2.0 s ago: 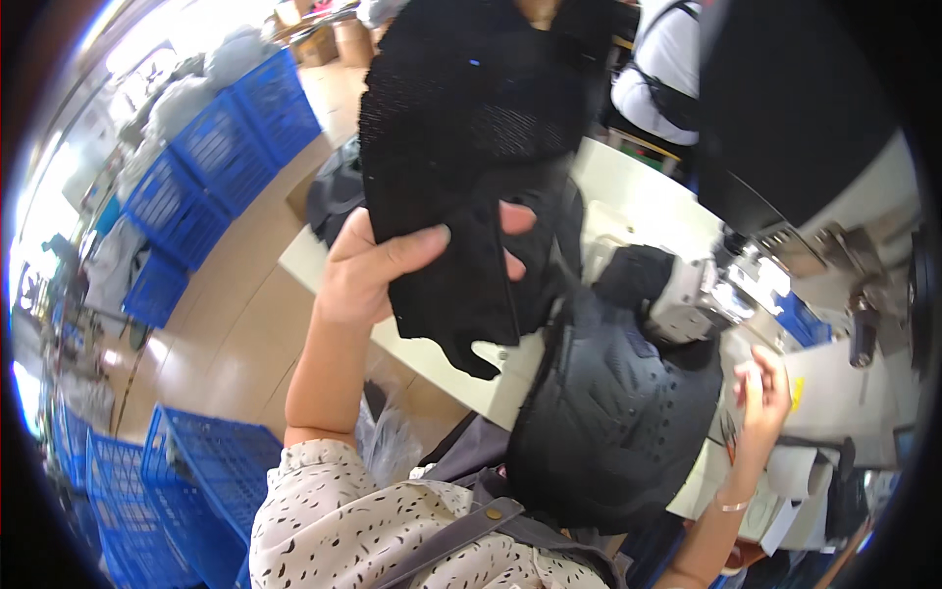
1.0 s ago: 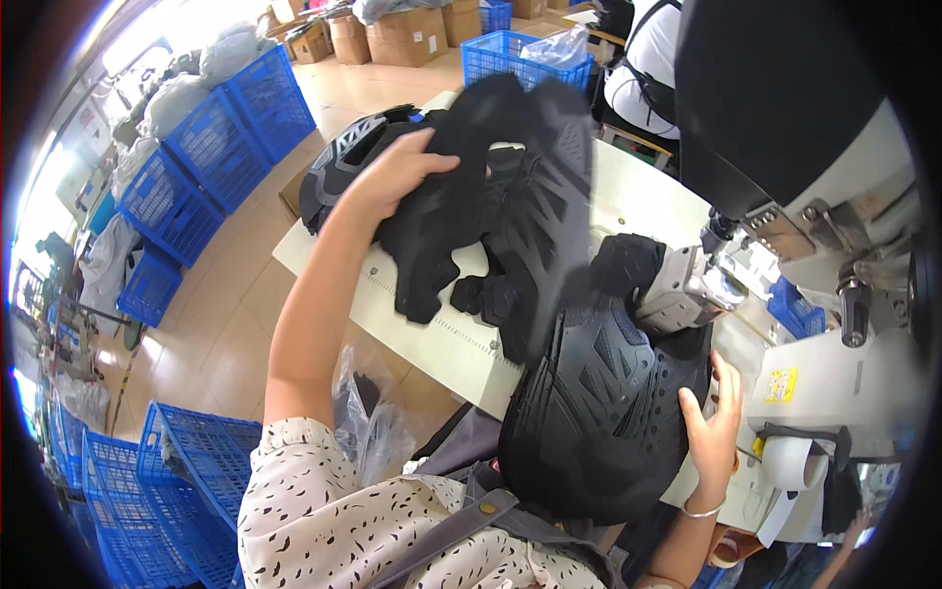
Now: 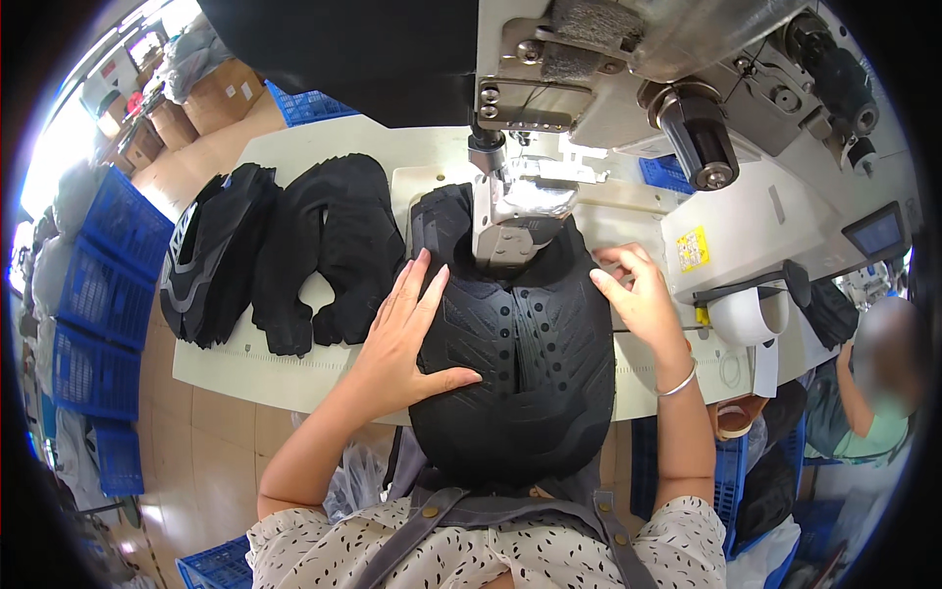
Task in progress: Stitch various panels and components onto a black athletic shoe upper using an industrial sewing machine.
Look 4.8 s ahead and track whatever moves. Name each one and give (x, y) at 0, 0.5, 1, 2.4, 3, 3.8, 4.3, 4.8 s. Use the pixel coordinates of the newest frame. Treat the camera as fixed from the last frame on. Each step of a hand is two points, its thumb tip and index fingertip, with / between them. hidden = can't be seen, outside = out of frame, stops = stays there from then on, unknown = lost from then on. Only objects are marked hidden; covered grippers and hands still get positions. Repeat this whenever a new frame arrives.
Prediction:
black shoe upper: (500, 361) (513, 367) (521, 370) (534, 311) (538, 267) (539, 228) (515, 238) (504, 234)
right hand: (601, 274)/(599, 255) (627, 269)/(630, 264) (621, 296)/(596, 289) (631, 280)/(624, 226) (623, 269)/(607, 252) (580, 265)/(572, 284) (544, 306)/(525, 322) (634, 227)/(627, 201)

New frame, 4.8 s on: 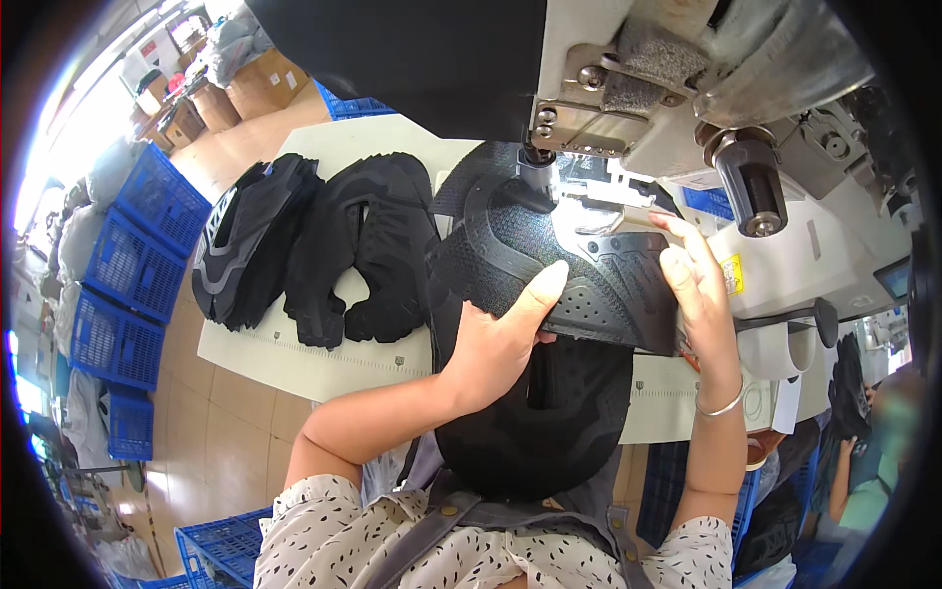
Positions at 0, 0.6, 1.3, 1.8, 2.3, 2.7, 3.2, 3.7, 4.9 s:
black shoe upper: (545, 250) (569, 259) (566, 254) (562, 247) (551, 267) (548, 268) (536, 269) (543, 222) (352, 150)
left hand: (554, 281)/(561, 262) (545, 260)/(551, 255) (533, 247)/(541, 244) (531, 224)/(542, 235) (558, 309)/(556, 328) (515, 300)/(529, 314) (480, 293)/(488, 295) (480, 212)/(484, 222) (338, 182)/(335, 157)
right hand: (672, 253)/(667, 225) (667, 237)/(662, 215) (666, 241)/(663, 218) (668, 252)/(666, 222) (647, 332)/(644, 285) (652, 327)/(646, 284) (677, 343)/(678, 313) (684, 263)/(676, 239) (641, 228)/(637, 196)

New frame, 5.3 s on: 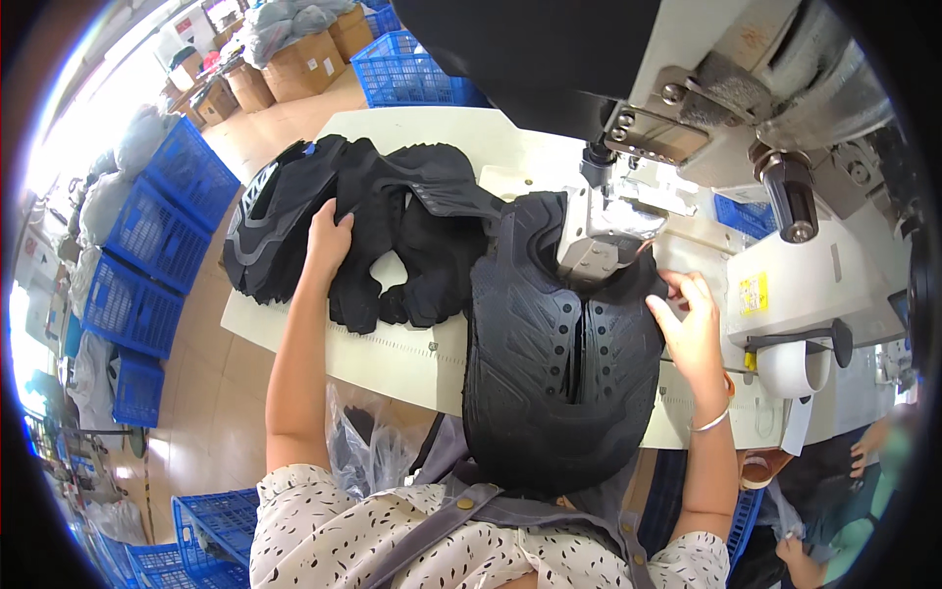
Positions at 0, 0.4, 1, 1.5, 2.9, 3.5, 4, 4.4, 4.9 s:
black shoe upper: (380, 191) (426, 218) stops
black shoe upper: (556, 371) (567, 369) (584, 376) (613, 330) (632, 252) (616, 247) (599, 250) (606, 250) (624, 251)
left hand: (352, 213)/(346, 199) (366, 211)/(355, 185) (552, 337)/(585, 337) (574, 277)/(602, 268) (571, 212)/(585, 208) (568, 278)/(576, 293) (592, 280)/(600, 298) (594, 270)/(600, 288) (590, 257)/(597, 268)
right hand: (651, 304)/(661, 278) (680, 317)/(684, 284) (691, 346)/(692, 296) (700, 314)/(706, 268) (678, 263)/(673, 242) (642, 296)/(629, 309) (631, 382)/(619, 383) (704, 273)/(698, 234) (714, 253)/(707, 221)

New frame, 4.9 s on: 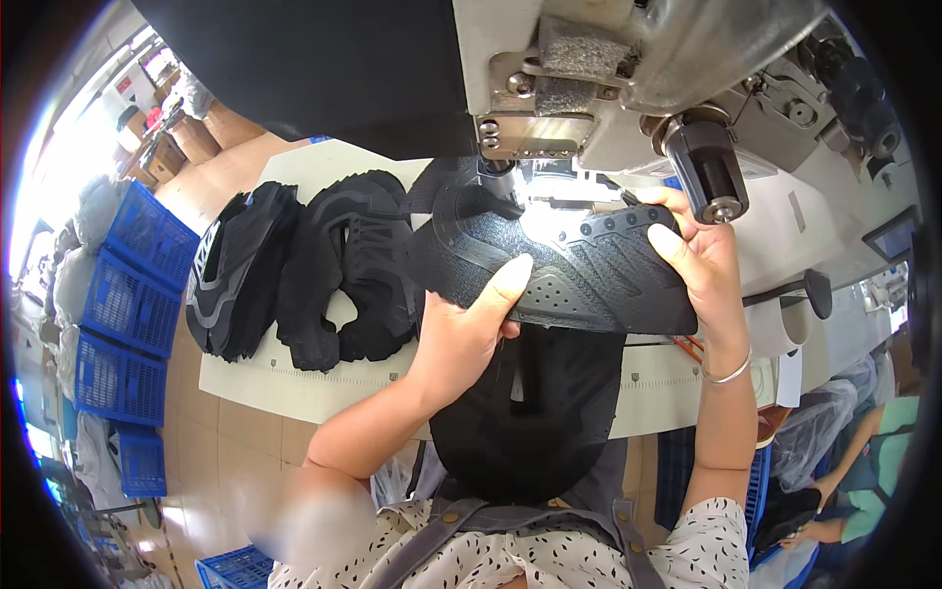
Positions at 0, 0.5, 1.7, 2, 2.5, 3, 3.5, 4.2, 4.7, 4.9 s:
black shoe upper: (545, 258) (548, 261) (520, 273) (521, 268) (505, 279) (515, 228) (461, 190) (360, 258) stops
left hand: (518, 266)/(529, 276) (516, 263)/(521, 271) (530, 306)/(533, 301) (514, 299)/(520, 297) (463, 304)/(469, 297) (458, 226)/(461, 229) (436, 158)/(437, 148) (318, 272)/(288, 240) (478, 354)/(428, 271) (477, 354)/(423, 264)
right hand: (657, 233)/(645, 200) (653, 235)/(641, 206) (674, 269)/(681, 227) (650, 296)/(643, 268) (657, 336)/(660, 298) (662, 251)/(656, 223) (639, 195)/(629, 182) (607, 295)/(613, 273) (638, 286)/(642, 273) (621, 344)/(639, 293)

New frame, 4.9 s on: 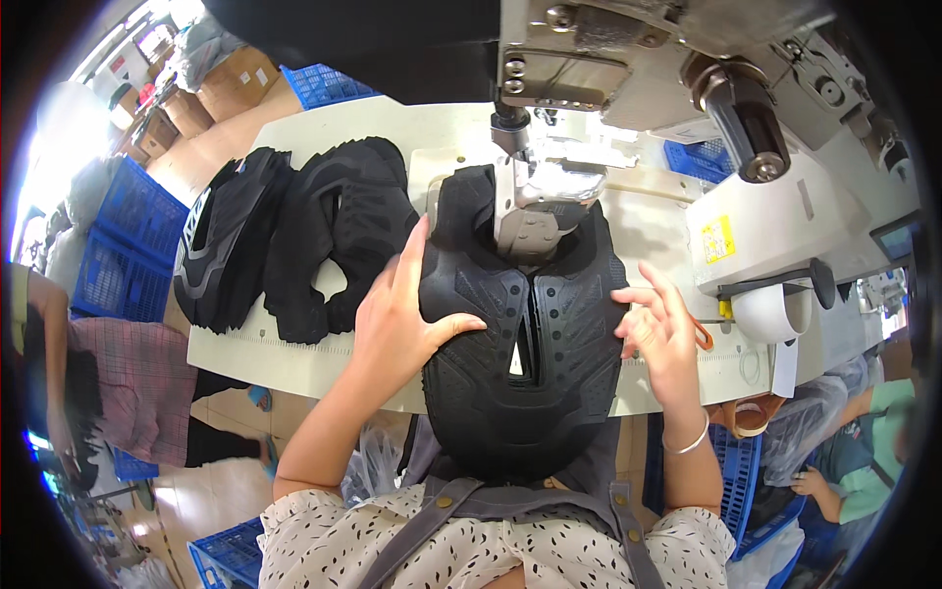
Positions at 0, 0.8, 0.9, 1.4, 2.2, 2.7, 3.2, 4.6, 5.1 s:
black shoe upper: (508, 353) (523, 378) (524, 368) (549, 303) (559, 279) (570, 221) (560, 216) (557, 222) (552, 218)
left hand: (477, 324)/(422, 227) (490, 349)/(524, 336) (494, 333)/(523, 325) (505, 244)/(523, 234) (510, 265)/(519, 280) (501, 175)/(516, 171) (487, 200)/(500, 203) (539, 235)/(546, 219) (521, 202)/(529, 208)
right hand: (628, 318)/(646, 268) (672, 339)/(628, 333) (655, 329)/(614, 307) (651, 274)/(636, 240) (647, 282)/(642, 244) (638, 211)/(630, 190) (596, 253)/(587, 246) (665, 194)/(657, 168) (666, 212)/(658, 184)

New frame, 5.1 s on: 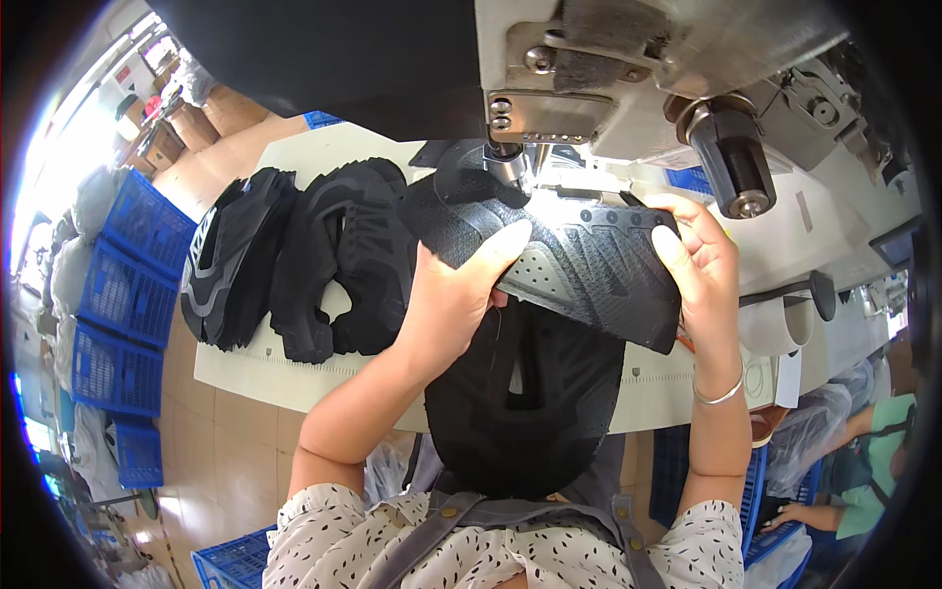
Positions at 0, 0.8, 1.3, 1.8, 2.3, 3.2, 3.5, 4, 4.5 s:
black shoe upper: (545, 243) (527, 255) (516, 267) (521, 226) (526, 202) (361, 245) stops
left hand: (515, 229)/(523, 233) (517, 277)/(526, 280) (469, 306)/(475, 295) (461, 231)/(467, 231) (456, 185)/(458, 190) (315, 273)/(280, 238) (474, 344)/(429, 264) (470, 342)/(423, 265) (446, 329)/(401, 300)
right hand: (659, 232)/(651, 204) (646, 267)/(644, 224) (654, 330)/(664, 285) (655, 265)/(654, 234) (654, 223)/(649, 195) (615, 292)/(621, 274) (610, 303)/(618, 282) (617, 298)/(628, 292) (604, 357)/(636, 281)

